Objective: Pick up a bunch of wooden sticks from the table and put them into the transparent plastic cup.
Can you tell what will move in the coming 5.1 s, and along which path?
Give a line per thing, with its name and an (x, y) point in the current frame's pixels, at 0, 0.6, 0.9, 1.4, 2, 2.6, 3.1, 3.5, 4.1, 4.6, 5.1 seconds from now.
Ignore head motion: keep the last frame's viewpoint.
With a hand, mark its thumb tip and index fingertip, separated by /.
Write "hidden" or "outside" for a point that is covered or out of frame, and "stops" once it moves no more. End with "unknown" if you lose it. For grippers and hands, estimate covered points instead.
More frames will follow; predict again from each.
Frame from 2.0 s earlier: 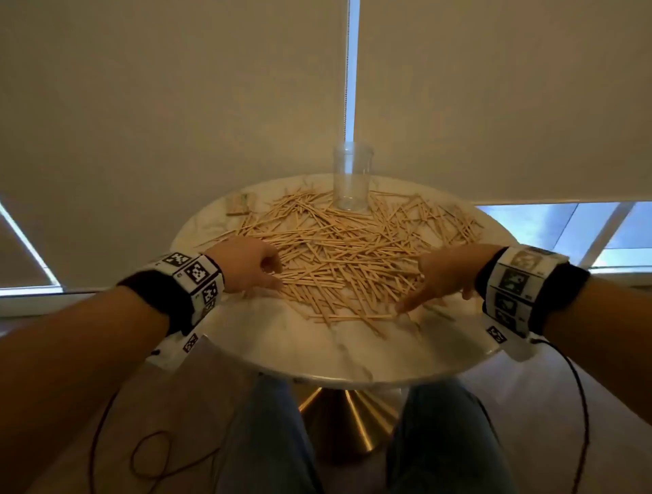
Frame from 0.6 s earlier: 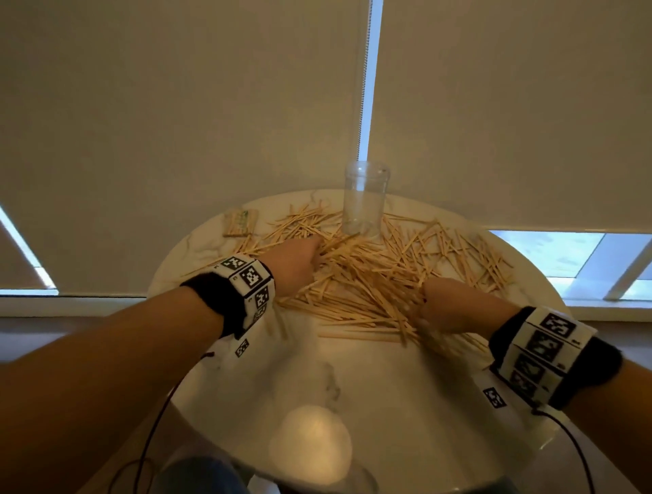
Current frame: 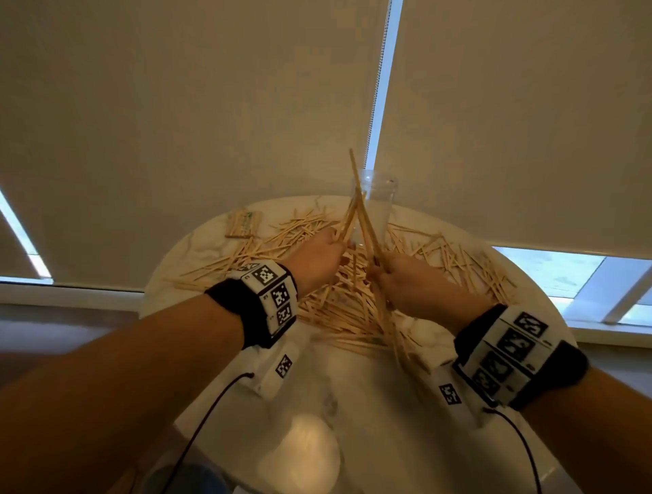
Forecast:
bunch of wooden sticks: (362, 239) (306, 219) (321, 229) (334, 227) (316, 213) (346, 248) (344, 263) (345, 238) (353, 230) (352, 258) (356, 262)
left hand: (344, 237)/(350, 242) (310, 207)/(312, 216) (329, 216)/(334, 218) (343, 218)/(345, 216) (320, 193)/(326, 203) (376, 232)/(364, 253) (344, 198)/(347, 213) (347, 213)/(354, 222) (364, 226)/(374, 236) (354, 195)/(355, 219) (361, 233)/(334, 249)
right hand: (368, 265)/(367, 282) (349, 266)/(342, 268) (358, 226)/(357, 228) (360, 235)/(359, 236) (326, 284)/(327, 303) (408, 156)/(401, 157) (353, 245)/(361, 232) (338, 293)/(339, 255) (343, 271)/(351, 291) (352, 278)/(359, 286) (340, 275)/(366, 268)

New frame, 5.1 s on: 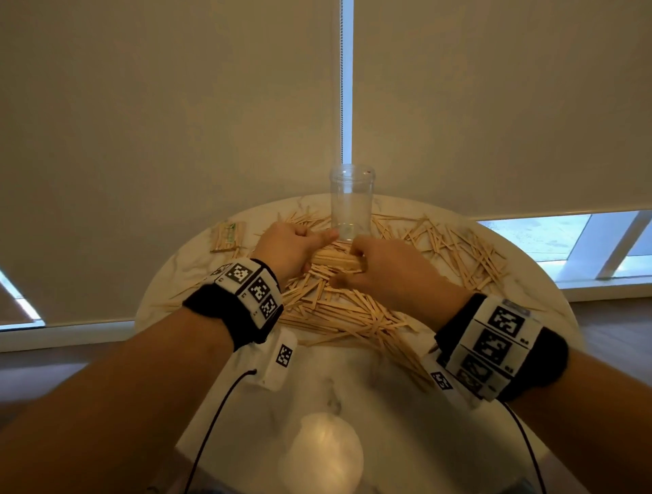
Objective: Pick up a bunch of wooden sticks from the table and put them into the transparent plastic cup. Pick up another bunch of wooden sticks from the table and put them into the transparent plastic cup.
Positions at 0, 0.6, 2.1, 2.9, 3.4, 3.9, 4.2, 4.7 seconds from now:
bunch of wooden sticks: (336, 261) (382, 147) (355, 203) stops
bunch of wooden sticks: hidden hidden hidden (364, 251) (341, 224) (308, 224) (297, 222) (336, 224)
left hand: (341, 229)/(316, 250) (350, 185)/(320, 178) (307, 309)/(279, 293) (290, 258)/(288, 258) (337, 202)/(331, 234) (308, 215)/(324, 233) (300, 213)/(312, 226) (346, 224)/(349, 231)
right hand: (326, 275)/(351, 264) (382, 130)/(410, 147) (357, 310)/(392, 307) (389, 271)/(392, 281) (340, 230)/(342, 249) (331, 264)/(322, 233) (353, 265)/(348, 250) (354, 221)/(350, 220)

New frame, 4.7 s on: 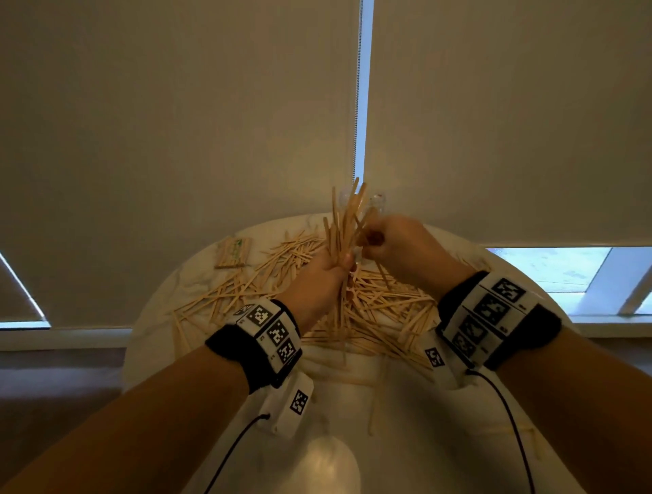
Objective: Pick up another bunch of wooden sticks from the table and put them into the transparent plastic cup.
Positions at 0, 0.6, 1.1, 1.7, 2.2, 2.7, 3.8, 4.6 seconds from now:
bunch of wooden sticks: (342, 250) (334, 241) (363, 249) (343, 263) (265, 243) (309, 253) (346, 236) (356, 253)
left hand: (353, 250)/(356, 257) (342, 238)/(350, 238) (378, 263)/(381, 263) (352, 252)/(358, 257) (267, 221)/(272, 225) (309, 234)/(321, 246) (311, 235)/(332, 244) (323, 265)/(330, 261)
right hand: (361, 247)/(358, 245) (343, 242)/(333, 259) (361, 189)/(359, 161) (354, 225)/(355, 190) (357, 299)/(350, 310) (319, 317)/(319, 284) (349, 257)/(362, 285) (374, 271)/(381, 289)

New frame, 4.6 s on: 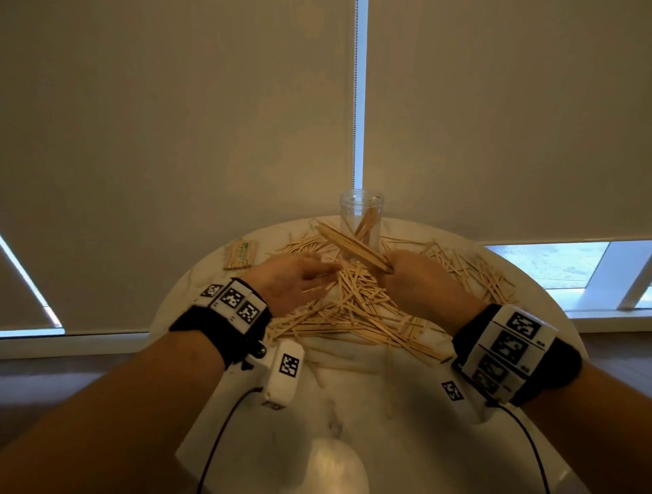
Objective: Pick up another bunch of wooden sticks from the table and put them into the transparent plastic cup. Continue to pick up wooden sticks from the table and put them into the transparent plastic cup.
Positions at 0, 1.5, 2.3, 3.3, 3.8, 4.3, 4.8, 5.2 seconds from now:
bunch of wooden sticks: (357, 249) (364, 279) (357, 282) (368, 277) (387, 180) (367, 216) (361, 234) (361, 234)
left hand: (327, 261)/(332, 257) (362, 270)/(361, 282) (355, 275)/(356, 284) (366, 256)/(362, 279) (349, 215)/(339, 213) (379, 218)/(354, 212) (343, 257)/(324, 258) (281, 326)/(244, 329)
right hand: (373, 265)/(380, 280) (370, 305)/(385, 258) (359, 296)/(369, 288) (366, 290)/(382, 278) (381, 175)/(407, 185) (363, 207)/(368, 202) (374, 210)/(378, 215) (369, 355)/(393, 322)

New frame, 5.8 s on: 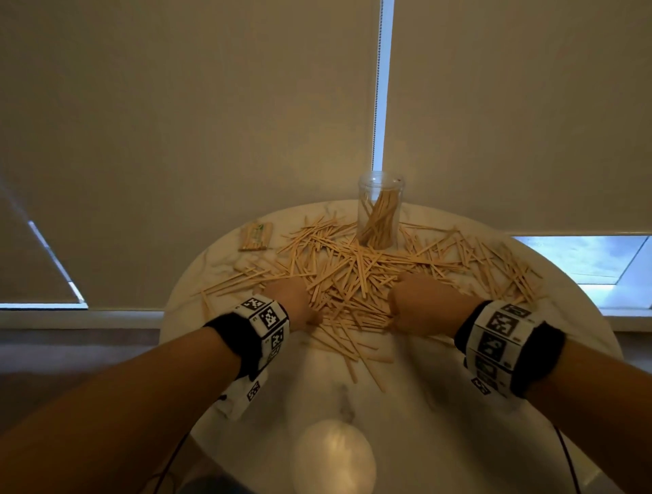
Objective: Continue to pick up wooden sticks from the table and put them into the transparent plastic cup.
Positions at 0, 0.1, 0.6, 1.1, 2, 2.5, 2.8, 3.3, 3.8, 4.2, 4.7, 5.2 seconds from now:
bunch of wooden sticks: hidden hidden hidden (364, 303) (399, 287) (429, 238) (413, 211) (342, 222) (365, 223) (369, 227) (363, 225) (378, 233)
left hand: (326, 315)/(299, 309) (331, 317)/(299, 308) (327, 322)/(324, 305) (328, 322)/(338, 303) (344, 306)/(344, 280) (352, 256)/(353, 253) (362, 196)/(363, 201) (346, 199)/(355, 212) (371, 202)/(387, 214) (383, 233)/(388, 229) (396, 186)/(401, 213) (406, 218)/(402, 229)
right hand: (386, 328)/(404, 319) (389, 326)/(409, 318) (397, 318)/(405, 311) (401, 316)/(408, 319) (425, 298)/(430, 301) (424, 245)/(427, 248) (410, 220)/(412, 226) (373, 244)/(362, 249) (373, 178)/(358, 218) (355, 193)/(357, 202) (373, 241)/(377, 252) (372, 161)/(379, 139)

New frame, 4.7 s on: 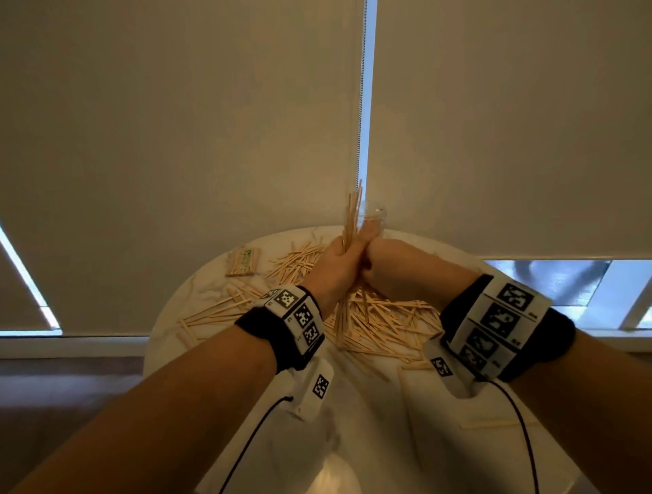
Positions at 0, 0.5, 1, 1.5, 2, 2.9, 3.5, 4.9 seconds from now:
bunch of wooden sticks: (347, 255) (361, 262) (355, 270) (326, 262) (333, 241) (342, 273) (359, 273) (362, 231)
left hand: (377, 220)/(382, 243) (386, 249)/(384, 258) (384, 244)/(377, 258) (326, 212)/(331, 228) (344, 230)/(363, 246) (342, 224)/(356, 257) (360, 248)/(355, 263) (375, 235)/(339, 220)
right hand: (357, 270)/(360, 280) (355, 197)/(361, 176) (355, 210)/(338, 174) (332, 283)/(348, 244) (337, 281)/(341, 291) (358, 289)/(368, 295) (347, 278)/(364, 265) (355, 203)/(357, 208)

